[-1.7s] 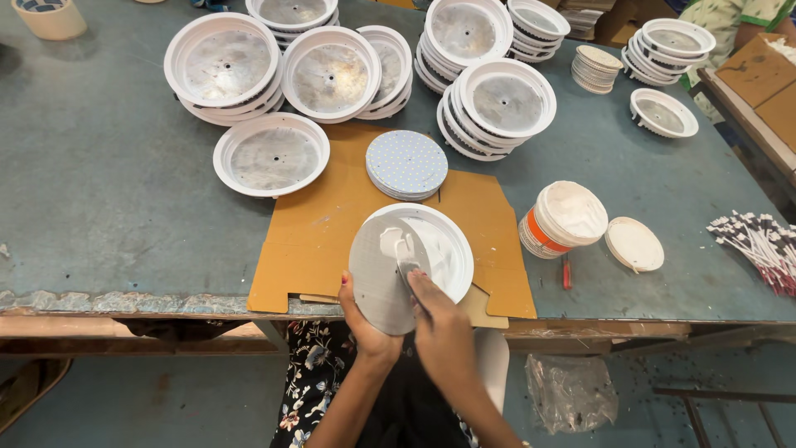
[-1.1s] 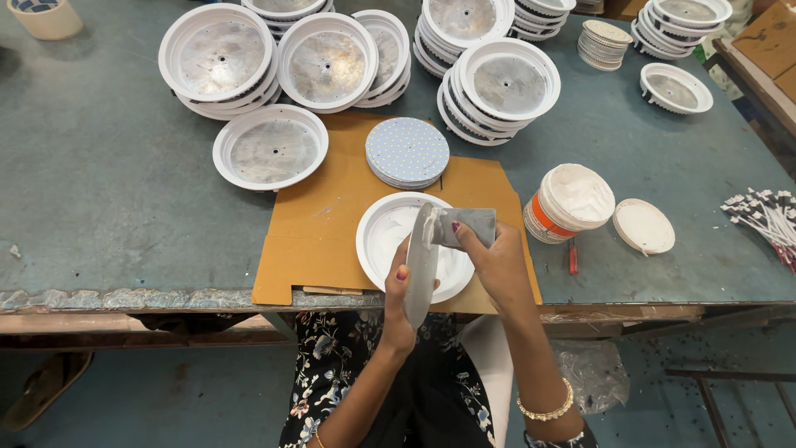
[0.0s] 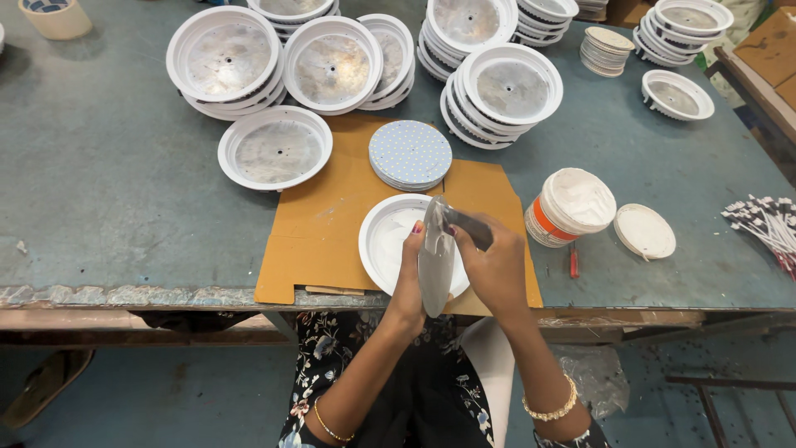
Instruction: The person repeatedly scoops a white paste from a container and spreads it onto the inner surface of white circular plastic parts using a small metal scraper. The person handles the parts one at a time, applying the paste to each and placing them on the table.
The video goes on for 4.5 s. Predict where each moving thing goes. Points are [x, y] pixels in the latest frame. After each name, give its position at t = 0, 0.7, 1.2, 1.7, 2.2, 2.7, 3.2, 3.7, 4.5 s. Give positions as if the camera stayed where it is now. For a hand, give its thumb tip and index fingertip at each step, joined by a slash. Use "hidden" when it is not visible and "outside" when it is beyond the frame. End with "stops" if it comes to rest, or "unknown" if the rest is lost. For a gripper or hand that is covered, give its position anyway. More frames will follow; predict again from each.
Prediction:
small metal scraper: [468, 228] [476, 255] [456, 286] [456, 270] [455, 278] [440, 269] [437, 239] [444, 240] [402, 284]
round LED board with metal back: [435, 256] [430, 255] [414, 250] [417, 243] [413, 238] [405, 237] [407, 242] [404, 246] [399, 255]
left hand: [413, 231]/[444, 235] [387, 221]/[438, 223] [371, 222]/[411, 211] [394, 238]/[412, 208] [401, 237]/[411, 204] [380, 248]/[392, 219] [381, 247]/[402, 223] [371, 252]/[397, 226] [350, 235]/[399, 222]
right hand: [454, 228]/[453, 213] [477, 257]/[460, 240] [462, 291]/[447, 266] [444, 273]/[446, 268] [450, 278]/[449, 274] [431, 274]/[432, 267] [427, 240]/[420, 224] [438, 240]/[430, 224] [417, 292]/[387, 270]

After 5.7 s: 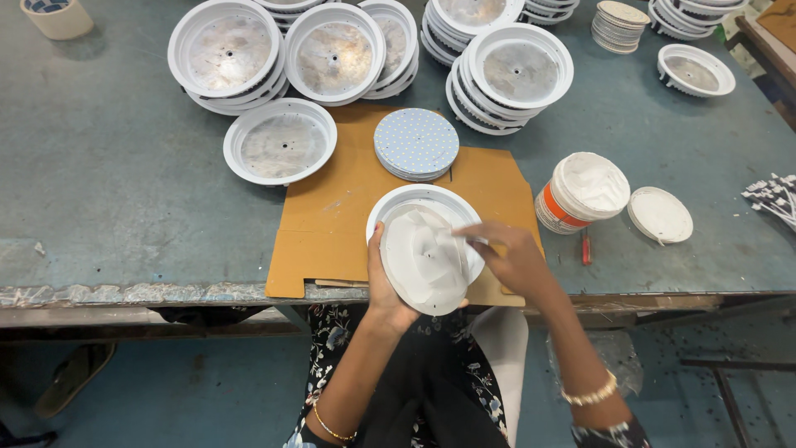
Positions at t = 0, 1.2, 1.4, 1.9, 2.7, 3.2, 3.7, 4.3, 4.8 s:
small metal scraper: [470, 238] [525, 230] [528, 231] [527, 229] [537, 226] [529, 229] [526, 228] [528, 230] [526, 234]
round LED board with metal back: [424, 259] [424, 241] [425, 240] [336, 254] outside outside outside hidden hidden
white round lamp housing: [425, 238] [425, 238] [428, 239] [335, 254] outside outside outside hidden hidden
left hand: [374, 227]/[428, 218] [458, 270]/[446, 222] [399, 230]/[369, 196] [282, 261]/[287, 250] [206, 264]/[230, 244] [426, 374]/[421, 379] [421, 327]/[428, 305] [343, 304]/[375, 290] [289, 193]/[263, 188]
right hand: [473, 250]/[454, 232] [524, 234]/[527, 225] [525, 235]/[528, 225] [525, 236]/[529, 225] [533, 233]/[548, 211] [530, 235]/[544, 222] [524, 231]/[536, 218] [526, 232]/[545, 223] [525, 238]/[535, 228]

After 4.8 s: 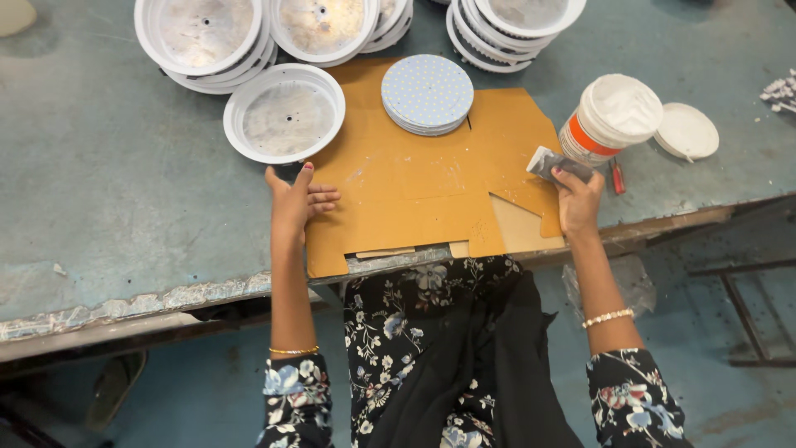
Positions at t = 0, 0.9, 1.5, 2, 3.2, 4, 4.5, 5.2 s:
small metal scraper: [558, 167] [547, 171] [618, 99] [619, 109] [647, 85] [496, 158] [472, 196] [508, 173]
white round lamp housing: [285, 115] [420, 199] [443, 207] [443, 206] [441, 210] [456, 203] [456, 203] [486, 204]
left hand: [308, 166]/[277, 166] [385, 236]/[370, 218] [377, 187]/[376, 187] [377, 189]/[378, 190] [385, 196]/[379, 202] [405, 180]/[407, 167] [404, 177]/[414, 168] [455, 179]/[452, 161]
right hand: [558, 171]/[568, 159] [545, 175]/[544, 165] [624, 106]/[614, 97] [622, 114]/[611, 109] [653, 88]/[642, 77] [502, 168]/[492, 149] [489, 231]/[471, 204] [511, 166]/[513, 186]

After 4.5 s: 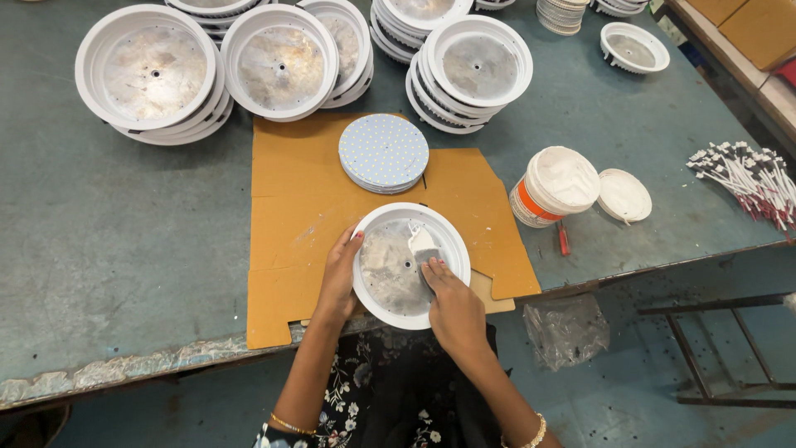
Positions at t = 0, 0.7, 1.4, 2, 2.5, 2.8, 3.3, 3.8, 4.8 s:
small metal scraper: [425, 258] [460, 238] [433, 259] [472, 262] [461, 307] [453, 322] [466, 274] [470, 245] [427, 251]
white round lamp housing: [409, 265] [430, 280] [439, 268] [435, 261] [439, 273] [442, 280] [436, 277] [436, 278] [442, 272]
left hand: [359, 236]/[370, 225] [401, 255]/[401, 231] [417, 229]/[420, 209] [407, 215]/[417, 202] [412, 240]/[414, 219] [424, 259]/[423, 231] [405, 254]/[405, 229] [405, 256]/[404, 230] [409, 242]/[413, 222]
right hand: [442, 294]/[424, 265] [462, 232]/[465, 250] [436, 272]/[423, 252] [479, 274]/[465, 257] [459, 311]/[452, 293] [444, 322]/[446, 318] [468, 277]/[455, 260] [467, 248]/[464, 233] [433, 263]/[424, 243]

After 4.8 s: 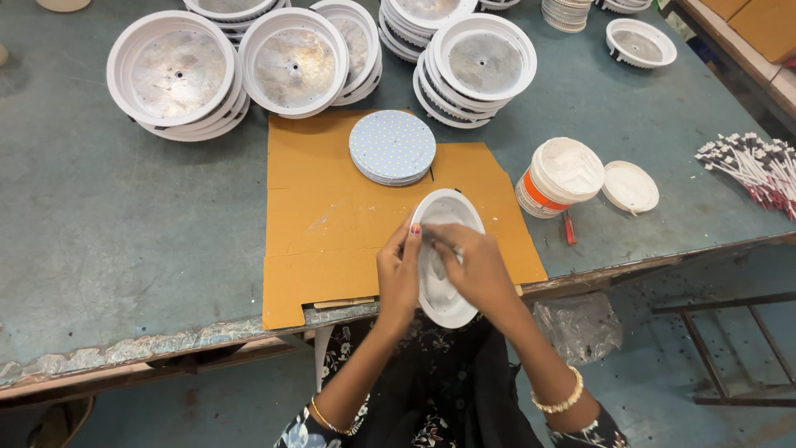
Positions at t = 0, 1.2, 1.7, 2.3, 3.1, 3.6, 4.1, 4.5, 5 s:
small metal scraper: [433, 236] [458, 270] [451, 294] [477, 280] [471, 262] [472, 302] [435, 233] [461, 267] [460, 269]
right hand: [438, 248]/[429, 229] [468, 280]/[453, 262] [465, 301]/[447, 284] [474, 287]/[462, 272] [480, 272]/[468, 254] [466, 302]/[465, 289] [452, 243]/[437, 226] [470, 279]/[455, 260] [465, 279]/[463, 263]

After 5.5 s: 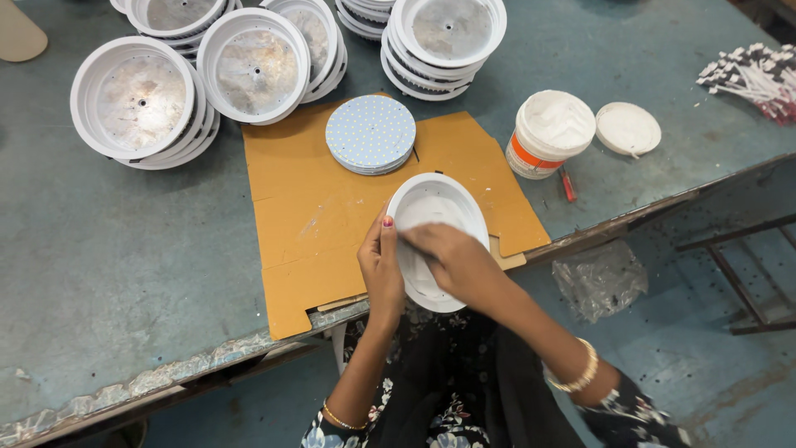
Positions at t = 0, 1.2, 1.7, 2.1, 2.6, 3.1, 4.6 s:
small metal scraper: [410, 240] [467, 216] [473, 220] [467, 225] [470, 224] stops
white round lamp housing: [437, 241] [434, 240] [420, 233] stops
round LED board with metal back: [371, 131] [371, 131] [371, 131] [371, 131] [372, 129] [370, 128] [336, 212]
left hand: [388, 221]/[395, 203] [378, 220]/[387, 203] [368, 198]/[352, 185] [413, 141]/[366, 95] [420, 149]/[376, 99] [418, 138]/[369, 86] [284, 227]/[329, 170]
right hand: [427, 255]/[406, 235] [467, 225]/[460, 209] [470, 224]/[463, 212] [464, 226]/[456, 215] [470, 227]/[463, 218] stops

